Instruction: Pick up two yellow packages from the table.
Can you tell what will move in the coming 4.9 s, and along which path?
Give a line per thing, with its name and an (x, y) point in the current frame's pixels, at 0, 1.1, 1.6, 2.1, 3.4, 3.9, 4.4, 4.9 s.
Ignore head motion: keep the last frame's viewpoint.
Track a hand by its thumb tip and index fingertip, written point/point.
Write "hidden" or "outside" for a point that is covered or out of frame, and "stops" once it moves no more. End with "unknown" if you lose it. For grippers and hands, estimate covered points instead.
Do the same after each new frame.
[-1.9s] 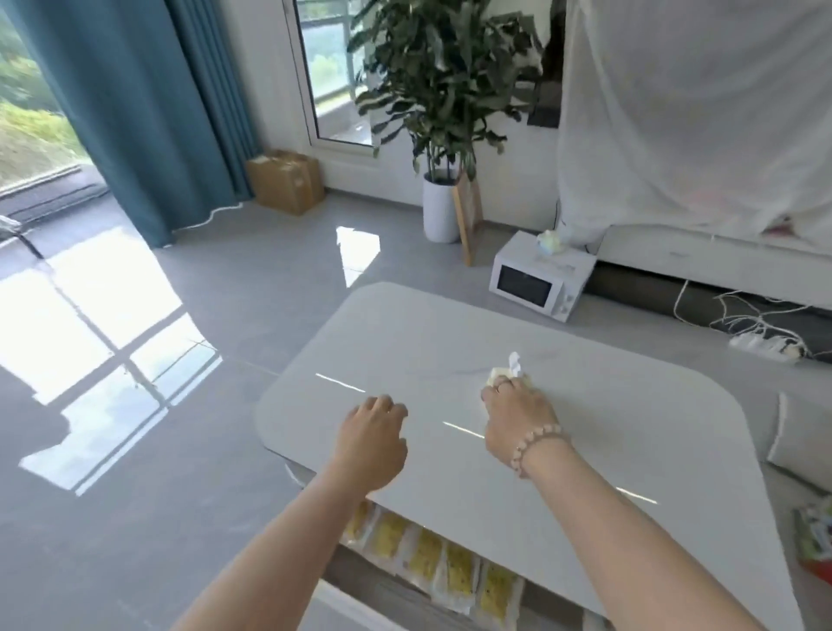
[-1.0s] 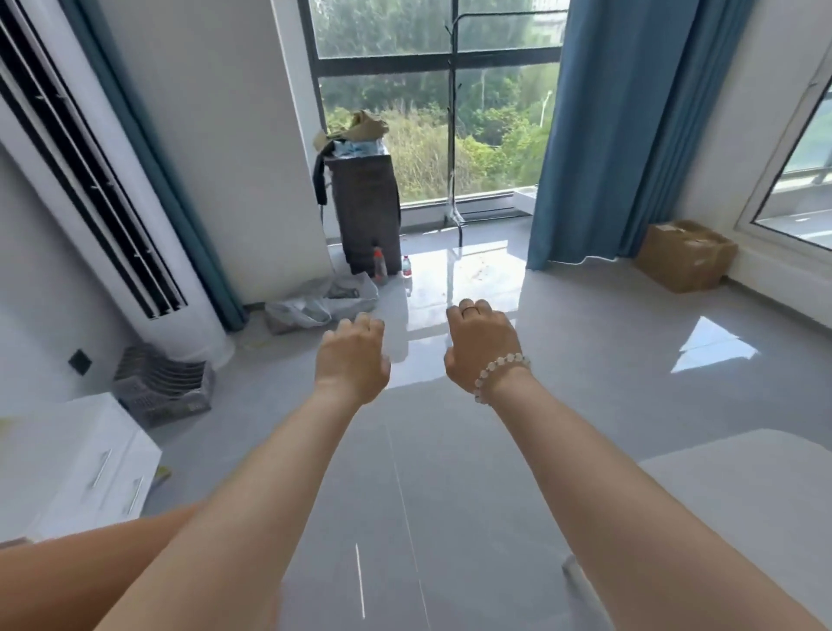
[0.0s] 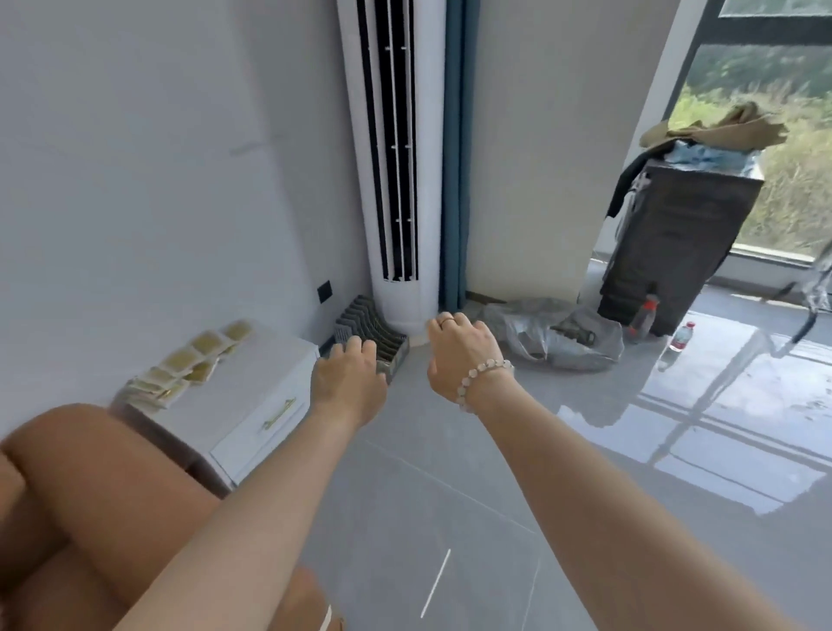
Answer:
yellow package stack: hidden hidden hidden (153, 314) (172, 359) (161, 350) (195, 339) (212, 343)
left hand: (382, 364)/(368, 345) (203, 263)/(192, 260) (177, 263)/(164, 267) (152, 320)/(144, 329) (180, 356)/(156, 363) (161, 347)/(142, 351) (196, 334)/(178, 333) (194, 336)/(173, 342)
right hand: (430, 351)/(430, 324) (243, 245)/(237, 238) (209, 245)/(203, 243) (182, 305)/(177, 304) (203, 354)/(199, 354) (209, 343)/(204, 343) (192, 336)/(188, 344) (202, 339)/(204, 344)

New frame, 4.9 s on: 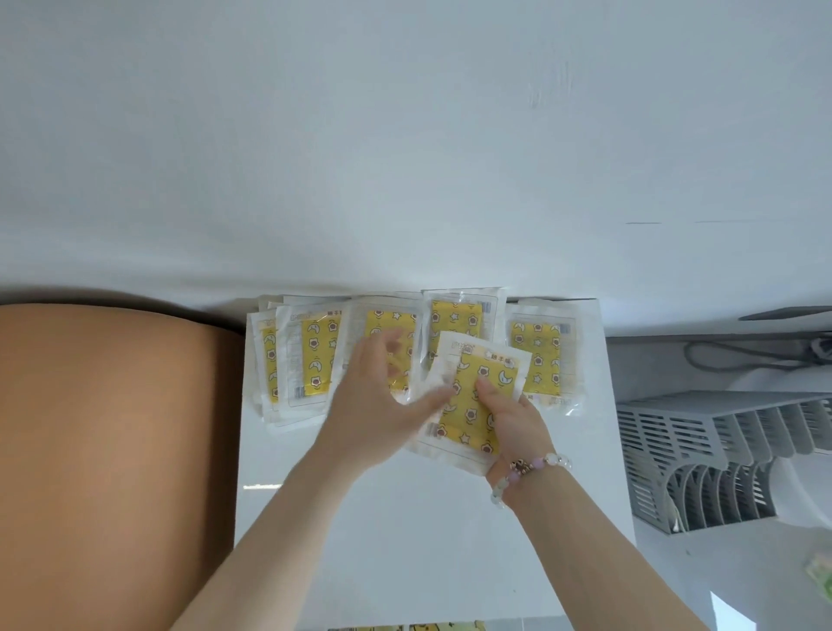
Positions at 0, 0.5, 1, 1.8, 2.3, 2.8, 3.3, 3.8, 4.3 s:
yellow package stack: (474, 402) (492, 416) (482, 412) (457, 398) (466, 412) (464, 372) (462, 472) (472, 444) (533, 424)
left hand: (449, 381)/(405, 321) (398, 339)/(340, 311) (398, 342)/(352, 309) (476, 383)/(446, 345) (484, 396)/(440, 365) (450, 389)/(448, 376) (455, 434)/(453, 428) (476, 409)/(468, 397) (477, 341)/(415, 324)
right hand: (466, 373)/(459, 370) (483, 392)/(482, 392) (484, 384)/(469, 388) (501, 348)/(457, 358) unknown

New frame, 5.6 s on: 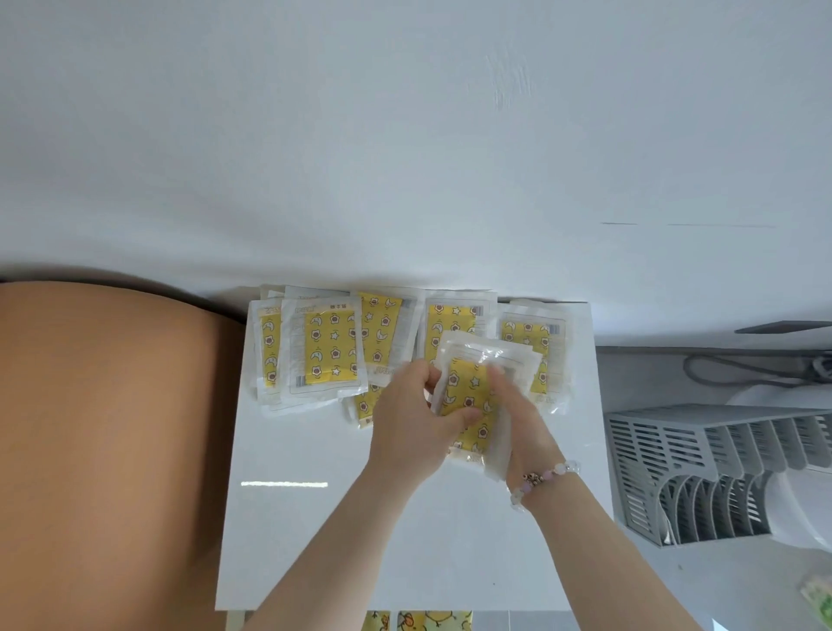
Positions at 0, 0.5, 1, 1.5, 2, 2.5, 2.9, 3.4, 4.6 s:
yellow package stack: (474, 403) (469, 407) (465, 414) (459, 423) (460, 432) (493, 411) hidden hidden hidden
yellow package: (269, 347) (269, 347) (259, 344) (268, 340) (410, 370) (446, 439) (447, 455) (480, 480) hidden
left hand: (483, 406)/(445, 395) (341, 335)/(295, 330) (343, 340)/(271, 321) (278, 323)/(256, 318) (398, 368)/(394, 359) (444, 449)/(433, 402) (450, 461)/(423, 407) (478, 463)/(454, 434) unknown

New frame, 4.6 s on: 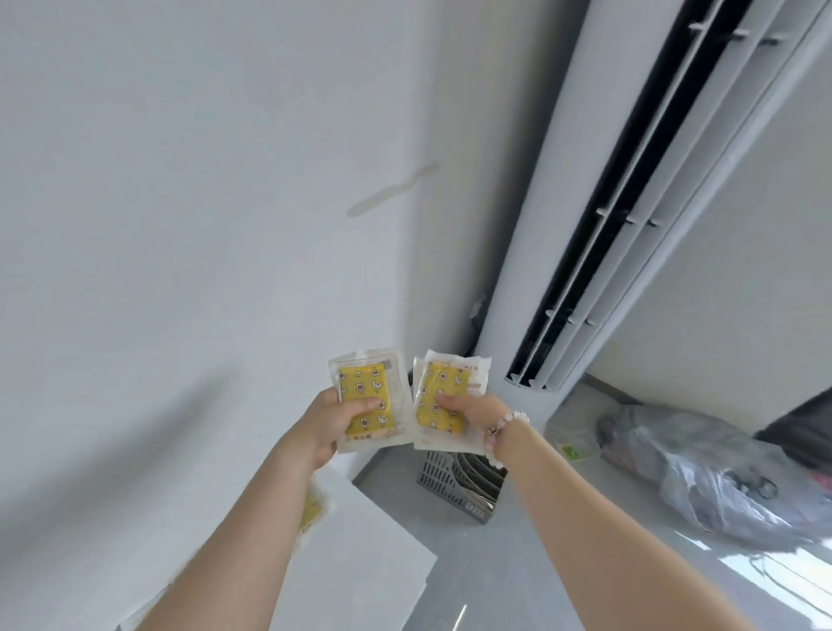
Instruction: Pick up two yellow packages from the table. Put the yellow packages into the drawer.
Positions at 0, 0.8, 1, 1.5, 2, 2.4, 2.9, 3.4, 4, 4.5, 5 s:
yellow package stack: (446, 397) outside outside hidden hidden hidden hidden hidden hidden hidden hidden
yellow package: (367, 398) (825, 563) outside outside hidden hidden hidden hidden hidden hidden hidden
left hand: (379, 407)/(384, 395) outside outside outside unknown
right hand: (428, 399)/(434, 406) outside outside unknown

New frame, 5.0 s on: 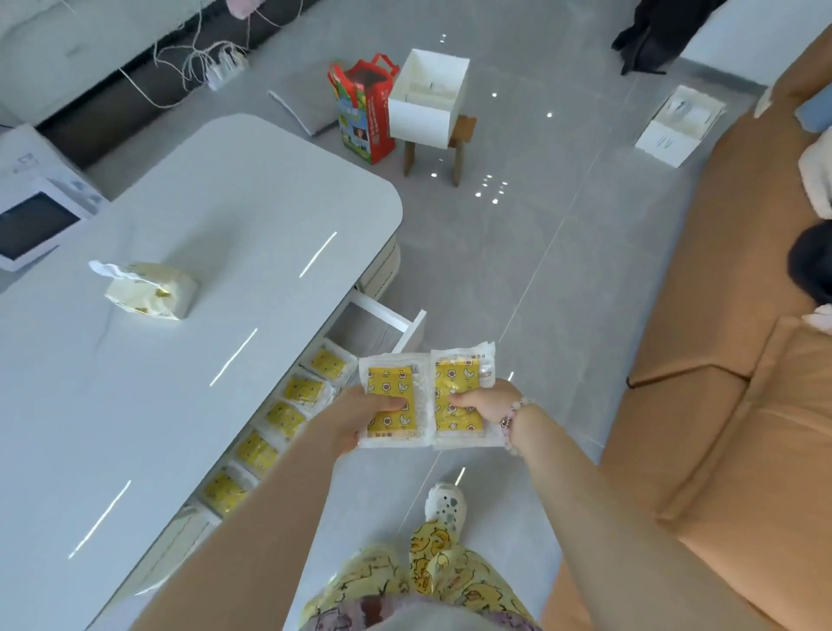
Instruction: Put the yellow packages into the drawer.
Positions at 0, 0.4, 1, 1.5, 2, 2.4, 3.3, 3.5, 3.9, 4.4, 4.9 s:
yellow package stack: (460, 394) (428, 365) (410, 337) (382, 334) (358, 330) (349, 327) (347, 332) stops
yellow package: (393, 399) (370, 373) (360, 343) (349, 352) (334, 360) (323, 356) stops
left hand: (406, 409)/(409, 394) (382, 374)/(381, 364) (366, 335)/(362, 330) (353, 340)/(345, 348) (335, 348)/(315, 362) (331, 350)/(324, 351) (331, 357)/(312, 360) (329, 361)/(313, 372) (354, 372)/(331, 363) (331, 355)/(329, 353) (342, 360)/(324, 342)
right hand: (448, 391)/(457, 399) (412, 344)/(426, 353) (387, 320)/(394, 324) (364, 326)/(375, 323) (351, 338)/(355, 336) (346, 334)/(352, 331) (346, 337)/(352, 330) (349, 339)/(347, 330) (345, 342)/(350, 329) (343, 344)/(336, 326) (362, 354)/(348, 342)

